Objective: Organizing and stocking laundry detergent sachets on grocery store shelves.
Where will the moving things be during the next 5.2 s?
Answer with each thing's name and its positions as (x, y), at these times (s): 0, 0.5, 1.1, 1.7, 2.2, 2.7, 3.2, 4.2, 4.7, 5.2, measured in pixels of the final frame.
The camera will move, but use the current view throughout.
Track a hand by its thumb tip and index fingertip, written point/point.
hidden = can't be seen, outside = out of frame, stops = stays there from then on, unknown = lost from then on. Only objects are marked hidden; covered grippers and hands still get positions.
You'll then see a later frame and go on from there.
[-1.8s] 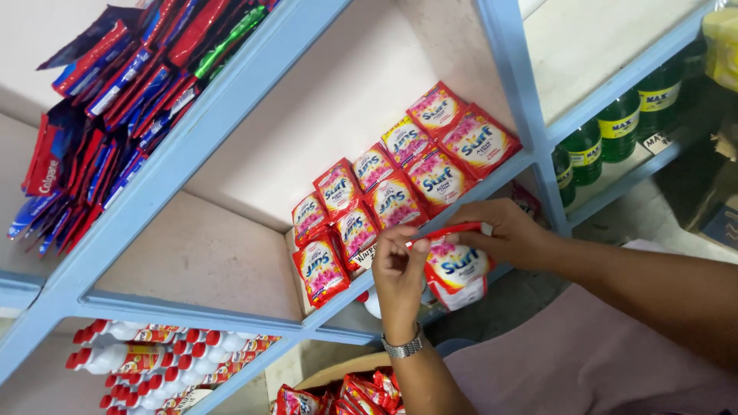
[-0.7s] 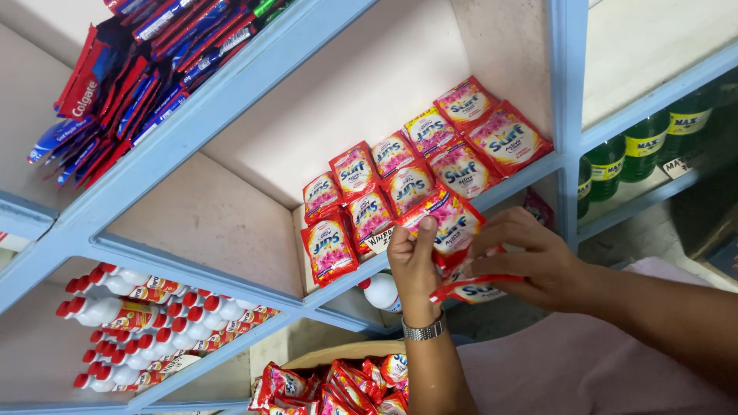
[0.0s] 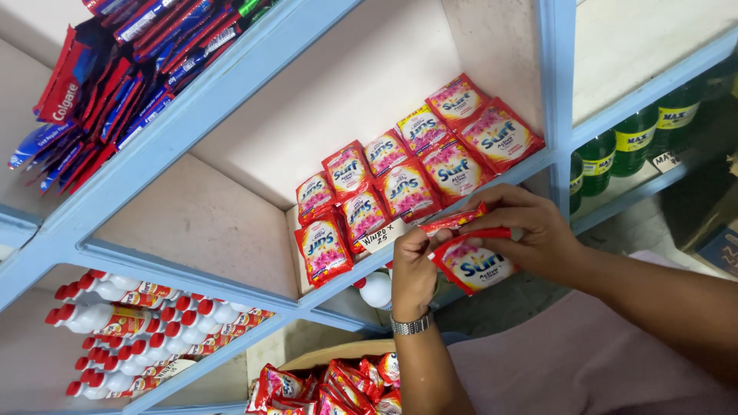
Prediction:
red Surf detergent sachet strip: (470, 248) (469, 229) (430, 219) (434, 193) (457, 180) (466, 212) (502, 229) (366, 169) (358, 198) (361, 210)
left hand: (449, 239)/(452, 228) (467, 222)/(455, 204) (403, 228)/(411, 206) (404, 217)/(430, 194) (444, 207)/(444, 194) (430, 210)/(420, 199) (475, 221)/(468, 195) (339, 157)/(332, 150) (333, 181)/(321, 173) (346, 198)/(345, 188)
right hand: (479, 247)/(468, 228) (471, 209)/(467, 169) (462, 232)/(452, 198) (412, 183)/(400, 131) (453, 168)/(439, 121) (502, 205)/(491, 174) (534, 234)/(521, 231) (390, 176)/(389, 166) (363, 203)/(364, 180) (365, 217)/(366, 203)

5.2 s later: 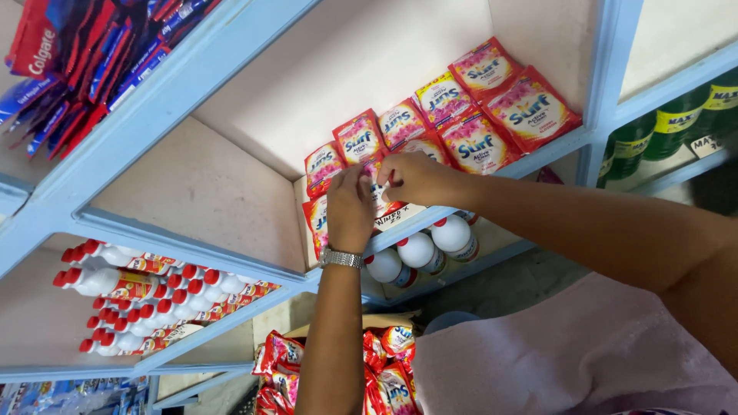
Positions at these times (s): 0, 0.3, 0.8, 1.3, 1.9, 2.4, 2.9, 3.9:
red Surf detergent sachet strip: (378, 190) (379, 188) (379, 197) (353, 198) stops
left hand: (364, 177)/(363, 165) (366, 179)/(363, 164) (369, 187)/(361, 161) (342, 198)/(329, 169) (353, 237)/(343, 228) (351, 234)/(333, 204) (358, 235)/(345, 216) (319, 351)/(315, 342)
right hand: (383, 198)/(385, 184) (384, 200)/(384, 184) (392, 200)/(378, 184) (394, 193)/(381, 179) (384, 175)/(386, 171) (368, 184)/(353, 157) (362, 216)/(348, 197) (389, 329)/(379, 320)

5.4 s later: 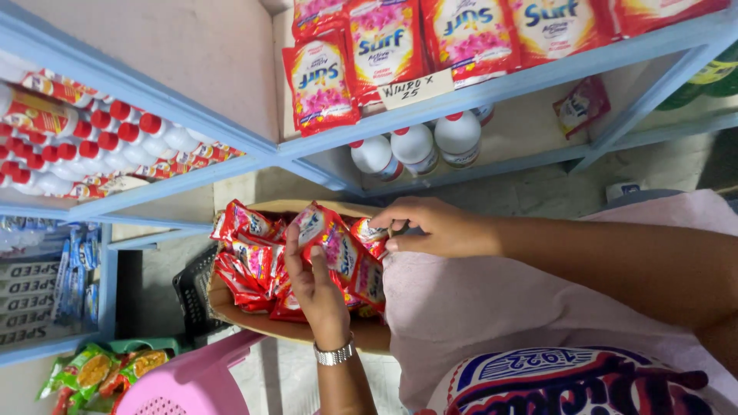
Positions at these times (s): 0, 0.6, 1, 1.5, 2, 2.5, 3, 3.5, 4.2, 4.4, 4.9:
red Surf detergent sachet strip: (326, 242) (364, 235) (375, 229) (408, 194) (427, 185) (420, 209) (461, 178) (481, 233) (389, 231) (378, 222) (384, 202)
left hand: (314, 249)/(293, 226) (354, 244)/(303, 217) (366, 244)/(311, 213) (361, 213)/(328, 184) (381, 199)/(364, 182) (393, 199)/(387, 194) (488, 230)/(480, 209) (448, 244)/(494, 233) (343, 225)/(373, 200) (341, 233)/(361, 215) (397, 227)/(381, 181)
right hand: (390, 250)/(371, 226) (388, 230)/(378, 212) (396, 212)/(390, 207) (423, 175)/(418, 165) (430, 165)/(433, 158) (432, 211)/(411, 186) (464, 150)/(462, 146) (450, 179)/(439, 162) (456, 258)/(421, 256) (429, 247)/(394, 188) (419, 199)/(397, 166)

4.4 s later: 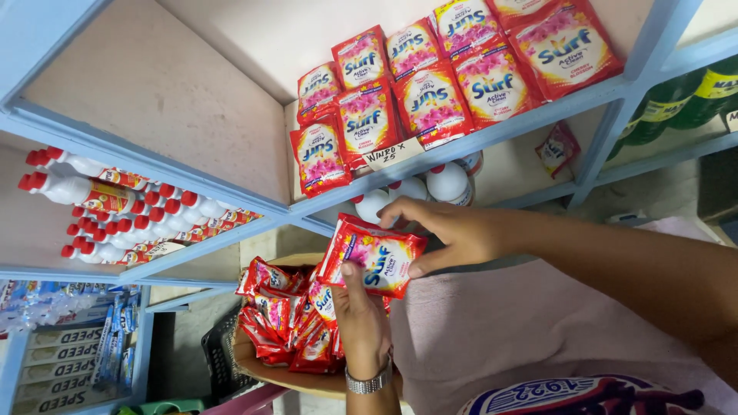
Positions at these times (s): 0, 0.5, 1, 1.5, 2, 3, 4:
red Surf detergent sachet strip: (372, 257) (370, 241) (415, 117) (431, 36) (430, 21) (416, 52) (416, 52)
left hand: (344, 269)/(363, 252) (377, 260)/(367, 223) (363, 90)/(395, 88) (398, 18)/(398, 18) (397, 12)/outside (407, 110)/(405, 70) (351, 294)/(337, 298)
right hand: (415, 276)/(383, 228) (406, 236)/(386, 209) (444, 127)/(438, 124) (471, 42)/(467, 23) (455, 44)/(451, 30) (454, 106)/(437, 82) (406, 273)/(391, 267)

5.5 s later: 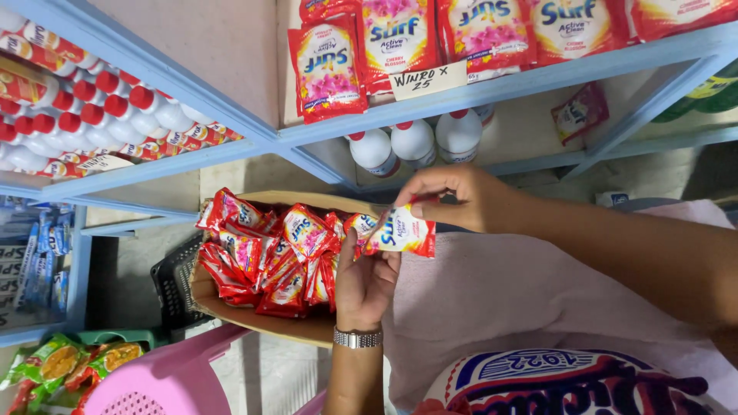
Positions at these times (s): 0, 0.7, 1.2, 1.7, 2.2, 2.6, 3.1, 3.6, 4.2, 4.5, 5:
red Surf detergent sachet strip: (398, 233) (366, 198) (383, 193) (405, 204) (411, 174) (420, 183) (441, 191) (430, 198) (402, 151) (452, 47) (484, 22)
left hand: (350, 231)/(372, 221) (382, 217)/(363, 195) (404, 216)/(379, 189) (385, 214)/(369, 198) (400, 196)/(385, 171) (397, 195)/(393, 177) (456, 208)/(443, 187) (412, 200)/(433, 192) (382, 153)/(393, 138) (443, 11)/outside outside
right hand: (415, 214)/(399, 209) (420, 200)/(401, 157) (434, 186)/(405, 157) (434, 186)/(404, 141) (444, 158)/(420, 124) (449, 158)/(437, 145) (457, 150)/(447, 142) (458, 169)/(440, 143) (468, 146)/(453, 137) (531, 52)/(517, 43) (563, 16)/(548, 3)

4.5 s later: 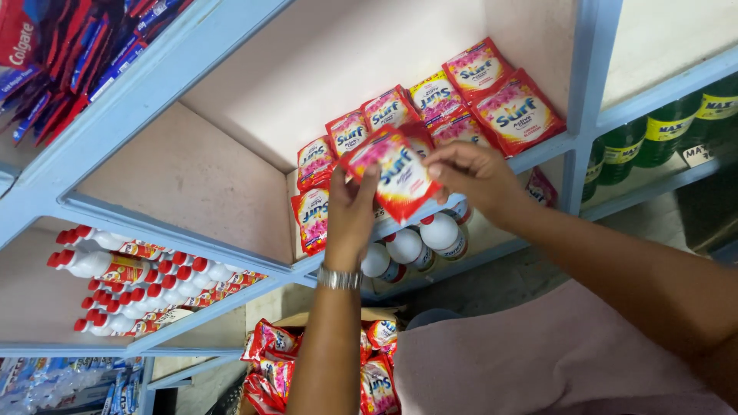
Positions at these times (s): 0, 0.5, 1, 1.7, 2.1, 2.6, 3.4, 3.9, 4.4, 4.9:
red Surf detergent sachet strip: (394, 173) (415, 151) (409, 155) (413, 160) stops
red Surf detergent sachet: hidden hidden hidden hidden hidden hidden (268, 350) (346, 335) (365, 327) (365, 327)
red Surf detergent sachet: hidden hidden hidden hidden hidden hidden (313, 333) (313, 333) (318, 332) (331, 313)
left hand: (369, 163)/(363, 152) (408, 144)/(396, 121) (398, 158)/(390, 134) (431, 157)/(405, 132) (414, 190)/(381, 152) (305, 321)/(290, 303) (292, 356)/(282, 347) (357, 331)/(335, 329) (330, 332)/(334, 341) (306, 321)/(312, 327)
right hand: (436, 174)/(427, 169) (451, 147)/(441, 139) (439, 179)/(426, 161) (445, 184)/(438, 173) (437, 193)/(427, 170) (405, 284)/(385, 281) (403, 306)/(386, 305) (403, 301)/(388, 300) (406, 294)/(398, 293) (413, 287)/(401, 286)

